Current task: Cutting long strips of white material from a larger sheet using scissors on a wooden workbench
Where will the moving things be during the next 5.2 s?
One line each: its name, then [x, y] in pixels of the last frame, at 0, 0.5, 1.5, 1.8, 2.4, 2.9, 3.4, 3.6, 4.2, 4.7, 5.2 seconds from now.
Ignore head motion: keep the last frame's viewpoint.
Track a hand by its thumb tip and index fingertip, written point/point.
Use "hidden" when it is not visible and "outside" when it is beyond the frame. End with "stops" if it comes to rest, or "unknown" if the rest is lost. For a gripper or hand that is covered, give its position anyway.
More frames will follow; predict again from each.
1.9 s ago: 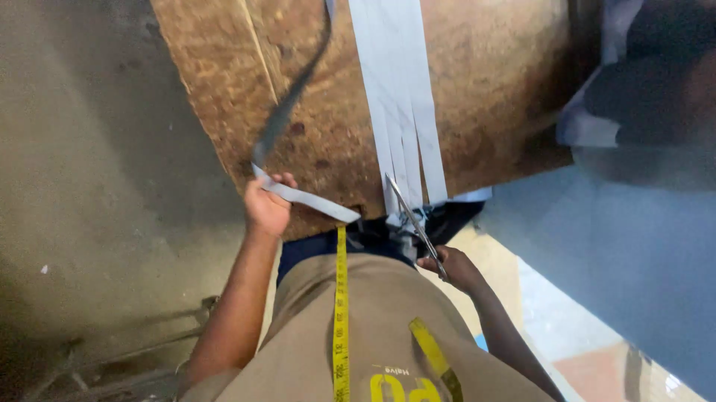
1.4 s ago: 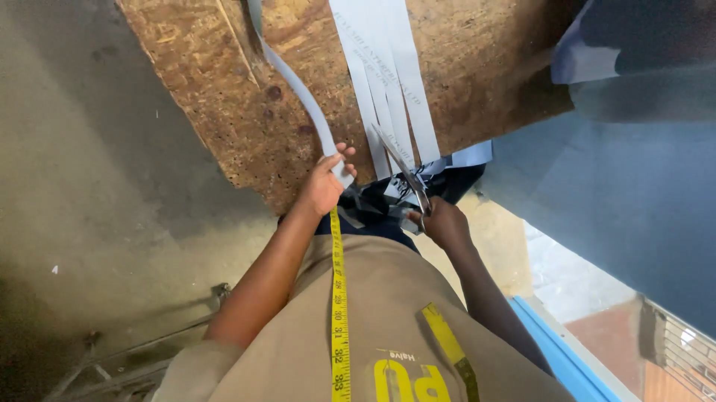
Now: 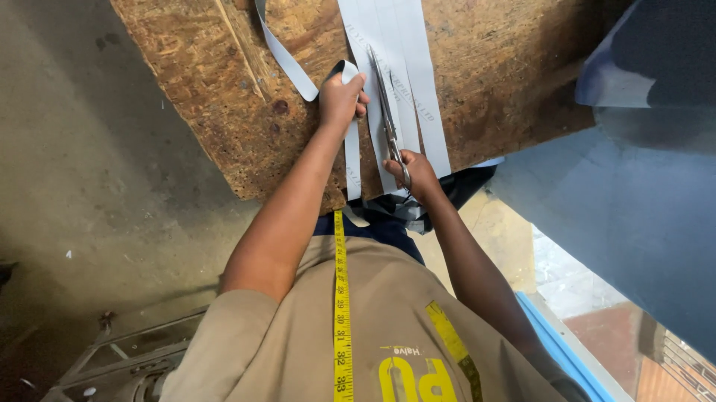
large metal scissors: [389, 125] [384, 111] [376, 76] [376, 73] [372, 59] [368, 34] outside outside outside outside outside
long white strip with black backing: [286, 61] [285, 58] [283, 59] [283, 58] [282, 56] [276, 52] [274, 45] [273, 43] [273, 43] [269, 33] [269, 30]
left hand: [361, 75]/[362, 87] [362, 79]/[364, 92] [361, 84]/[361, 91] [360, 85]/[361, 91] [359, 85]/[346, 75] [357, 84]/[352, 77] [358, 88]/[349, 81] stops
right hand: [384, 162]/[392, 171] [372, 145]/[387, 153] [361, 109]/[381, 125] [361, 107]/[383, 123] [355, 95]/[376, 111] [351, 67]/[373, 85] [343, 31]/[368, 51] [343, 37]/[368, 53] [335, 5]/[361, 22] outside outside

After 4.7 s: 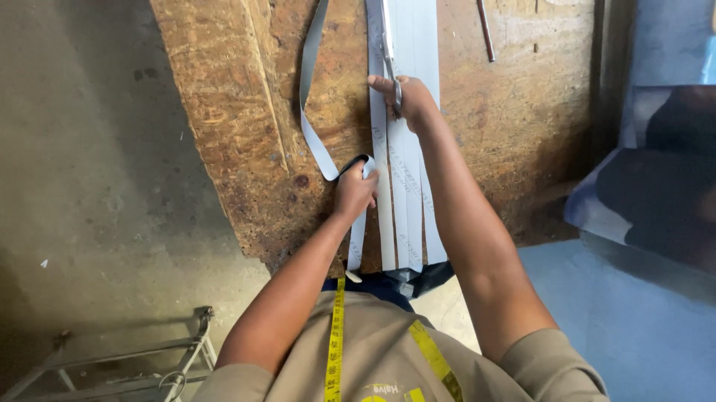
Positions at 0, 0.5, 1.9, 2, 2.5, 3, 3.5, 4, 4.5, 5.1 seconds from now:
large metal scissors: [388, 50] [388, 46] outside outside outside outside outside outside outside outside
long white strip with black backing: [304, 117] [304, 113] [302, 106] [303, 108] [304, 105] [305, 106] [306, 98] [311, 90] [313, 80] [315, 74]
left hand: [375, 171]/[364, 161] [374, 172]/[364, 164] [376, 173]/[373, 184] [376, 174]/[374, 186] [377, 176]/[371, 187] [379, 177]/[375, 188] [379, 177]/[375, 190] stops
right hand: [368, 79]/[387, 97] [367, 74]/[387, 93] [358, 17]/[383, 40] [358, 6]/[385, 33] [360, 7]/[378, 26] outside outside outside outside outside

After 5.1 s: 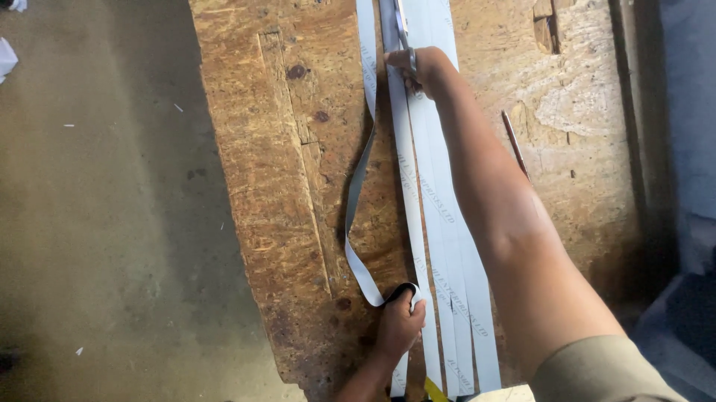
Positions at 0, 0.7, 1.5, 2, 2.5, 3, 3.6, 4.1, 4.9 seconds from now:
large metal scissors: [403, 25] [404, 12] [402, 5] [399, 42] [452, 274] outside [489, 401] outside [487, 368]
long white strip with black backing: [355, 195] [356, 194] [357, 194] [357, 196] [342, 211] [314, 246] [328, 279] [351, 335] [299, 271]
long white strip with black backing: [408, 184] [408, 184] [408, 184] [411, 188] [404, 218] [321, 277] [341, 294] [373, 323] [354, 285]
left hand: [422, 300]/[415, 313] [423, 302]/[413, 315] [421, 302]/[414, 314] [422, 298]/[415, 310] [378, 291]/[373, 290] [323, 305]/[318, 296] [294, 276]/[285, 259] [367, 337]/[320, 379] [433, 348]/[415, 322]
right hand: [385, 59]/[397, 73] [385, 45]/[397, 56] [391, 40]/[400, 47] [384, 76]/[402, 87] [453, 315]/[471, 323] outside outside outside outside

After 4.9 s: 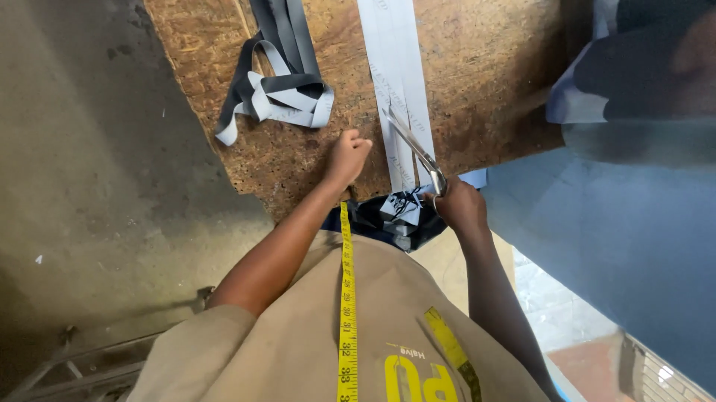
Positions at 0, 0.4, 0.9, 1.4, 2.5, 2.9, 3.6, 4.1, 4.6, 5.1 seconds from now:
large metal scissors: [422, 154] [416, 148] [417, 160] [398, 125] [391, 105] [390, 105] [389, 78] [385, 54] [381, 35] [381, 40]
left hand: [374, 141]/[359, 131] [373, 105]/[365, 96] [382, 97]/[385, 105] [381, 99]/[382, 109] [377, 99]/[376, 110] stops
right hand: [423, 198]/[445, 200] [413, 186]/[432, 191] [411, 192]/[423, 196] [389, 154]/[400, 164] [377, 136]/[393, 148] [377, 137]/[393, 148] [374, 108]/[391, 124] [372, 86]/[385, 99] [369, 66]/[384, 79] [369, 75]/[382, 83]

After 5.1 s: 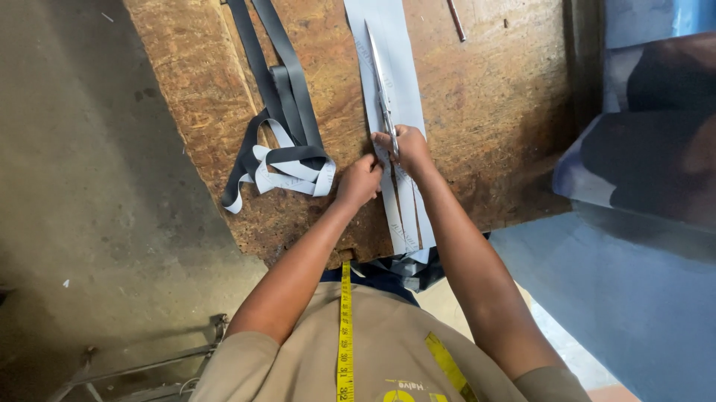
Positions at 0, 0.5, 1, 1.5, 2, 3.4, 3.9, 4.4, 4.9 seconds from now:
large metal scissors: [385, 105] [387, 108] [382, 77] [376, 75] [375, 53] outside outside outside outside
left hand: [375, 164]/[380, 170] [393, 160]/[384, 125] [398, 162]/[392, 134] stops
right hand: [373, 138]/[387, 145] [380, 138]/[385, 140] [369, 111]/[383, 120] [362, 103]/[380, 114] [359, 84]/[378, 96] [347, 25]/[369, 42] [341, 0]/[364, 19] outside/[362, 15] outside

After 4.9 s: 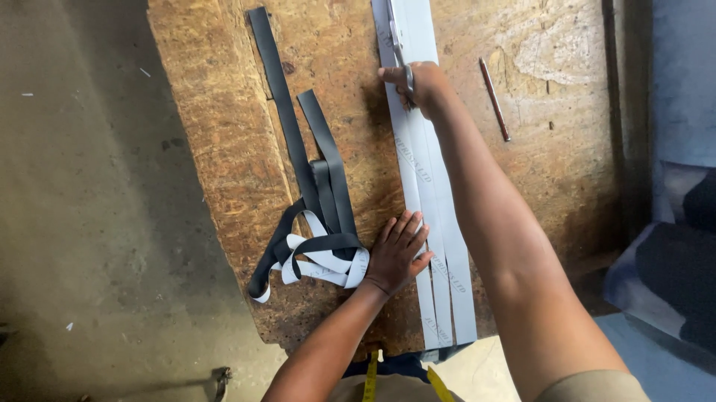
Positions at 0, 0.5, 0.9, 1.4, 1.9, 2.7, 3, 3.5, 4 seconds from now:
large metal scissors: [397, 40] [393, 18] [388, 11] outside outside outside outside stops
right hand: [378, 72]/[398, 87] [369, 46]/[389, 61] [369, 45]/[393, 58] [366, 29]/[389, 38] [363, 5]/[383, 17] outside/[377, 5] outside outside outside

